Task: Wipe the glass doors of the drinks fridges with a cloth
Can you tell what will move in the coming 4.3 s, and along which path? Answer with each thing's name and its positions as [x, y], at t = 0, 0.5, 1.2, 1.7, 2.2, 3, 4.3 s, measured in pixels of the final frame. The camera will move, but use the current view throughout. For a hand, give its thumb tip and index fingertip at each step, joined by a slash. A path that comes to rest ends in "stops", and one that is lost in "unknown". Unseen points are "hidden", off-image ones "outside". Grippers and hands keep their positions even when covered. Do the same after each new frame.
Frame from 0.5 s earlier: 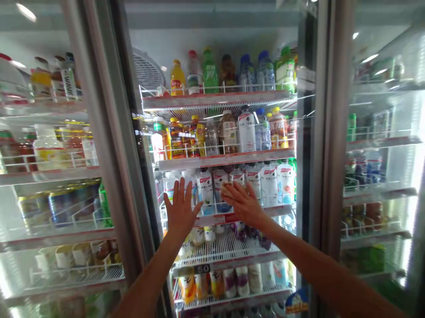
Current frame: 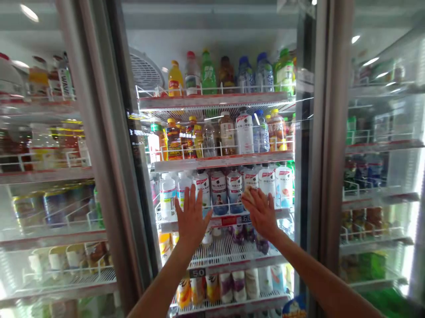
small beige cloth: [248, 195] [278, 204] [297, 169] [266, 159] [247, 149] [179, 177] [234, 214]
left hand: [210, 206]/[202, 188] [220, 207]/[212, 188] [220, 212]/[211, 194] [206, 206]/[198, 188] [182, 193]/[171, 177] [169, 200]/[157, 183] [197, 271]/[194, 248]
right hand: [251, 202]/[241, 192] [277, 208]/[270, 196] [294, 181]/[293, 167] [258, 175]/[253, 162] [237, 164]/[233, 150] [190, 187]/[177, 177] [237, 236]/[227, 227]

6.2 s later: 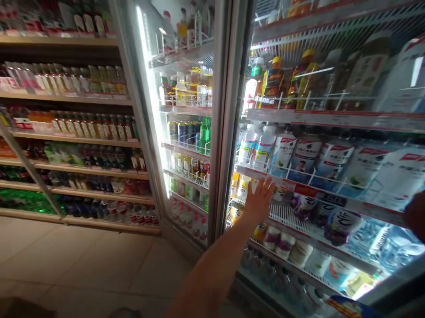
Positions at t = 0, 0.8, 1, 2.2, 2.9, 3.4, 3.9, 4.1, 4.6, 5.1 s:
small beige cloth: hidden hidden hidden [350, 125] [262, 114] [272, 105] [283, 94] [369, 132] [407, 117] [380, 75]
left hand: [267, 200]/[274, 184] [291, 208]/[285, 184] [297, 199]/[297, 176] [343, 138]/[352, 121] [269, 128]/[268, 110] unknown

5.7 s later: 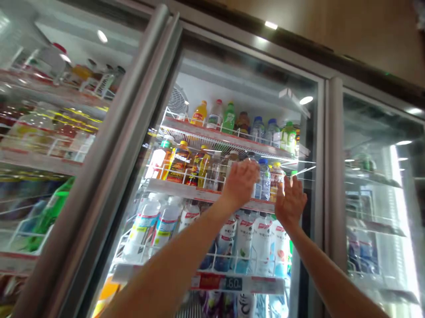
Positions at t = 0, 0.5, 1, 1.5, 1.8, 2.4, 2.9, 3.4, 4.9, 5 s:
small beige cloth: [252, 166] [271, 177] [255, 188] [239, 191] [194, 161] [197, 177] [206, 189] [206, 199] [205, 213] [227, 240]
left hand: [253, 179]/[257, 170] [265, 180]/[271, 171] [249, 195]/[255, 183] [230, 197]/[237, 184] [202, 171]/[200, 155] [200, 194]/[202, 175] [206, 201]/[209, 183] [206, 212]/[211, 193] [200, 228]/[206, 214] [216, 248]/[226, 235]
right hand: [280, 189]/[285, 176] [281, 189]/[285, 176] [272, 193]/[275, 176] [272, 193]/[273, 178] [271, 193]/[274, 176] [267, 192]/[274, 178] [267, 193]/[274, 178] [267, 194]/[274, 179] [267, 197]/[273, 182] [267, 198]/[273, 182]

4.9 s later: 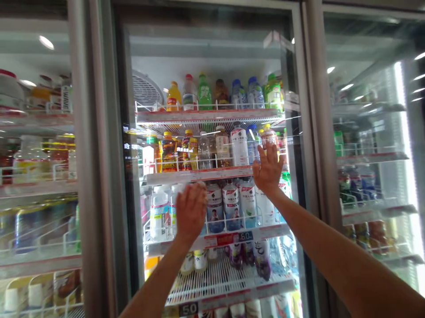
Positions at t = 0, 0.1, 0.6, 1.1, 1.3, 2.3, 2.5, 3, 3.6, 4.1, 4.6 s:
small beige cloth: [200, 190] [226, 206] [221, 213] [234, 206] [202, 188] [191, 187] [201, 191] [204, 206] [227, 206] [232, 197] [220, 189]
left hand: [200, 203]/[201, 190] [217, 214]/[223, 202] [212, 220]/[218, 208] [225, 213]/[231, 202] [204, 198]/[207, 186] [199, 202]/[200, 188] [203, 205]/[205, 192] [201, 217]/[205, 205] [218, 212]/[224, 202] [225, 206]/[233, 196] [212, 199]/[217, 187]

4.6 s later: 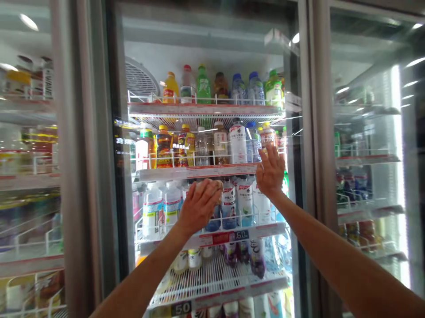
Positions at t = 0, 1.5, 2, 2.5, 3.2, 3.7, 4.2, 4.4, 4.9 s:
small beige cloth: [216, 188] [223, 178] [224, 174] [249, 179] [280, 185] [281, 195] [268, 222] [270, 260] [259, 247]
left hand: [208, 199]/[214, 186] [217, 190]/[220, 172] [225, 187]/[225, 170] unknown
right hand: [258, 165]/[257, 150] [260, 166]/[257, 152] [258, 171]/[257, 157] [297, 185]/[299, 172] [301, 177]/[300, 161] [302, 183]/[299, 166] [300, 190]/[294, 175] [300, 194]/[293, 179] [297, 197]/[292, 180]

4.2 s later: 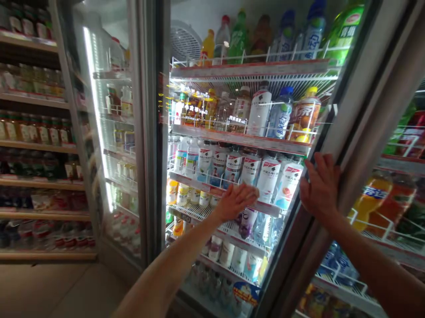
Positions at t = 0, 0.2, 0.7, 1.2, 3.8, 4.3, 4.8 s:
small beige cloth: [253, 193] [242, 220] [237, 208] [223, 195] hidden [171, 201] [105, 134]
left hand: [242, 202]/[253, 196] [233, 221]/[244, 221] [226, 211]/[236, 210] [213, 200]/[222, 197] [153, 230]/[157, 213] [118, 213]/[124, 201] [139, 200]/[141, 184]
right hand: [301, 177]/[304, 159] [298, 181]/[300, 163] [290, 181]/[295, 163] [280, 190]/[281, 172] unknown

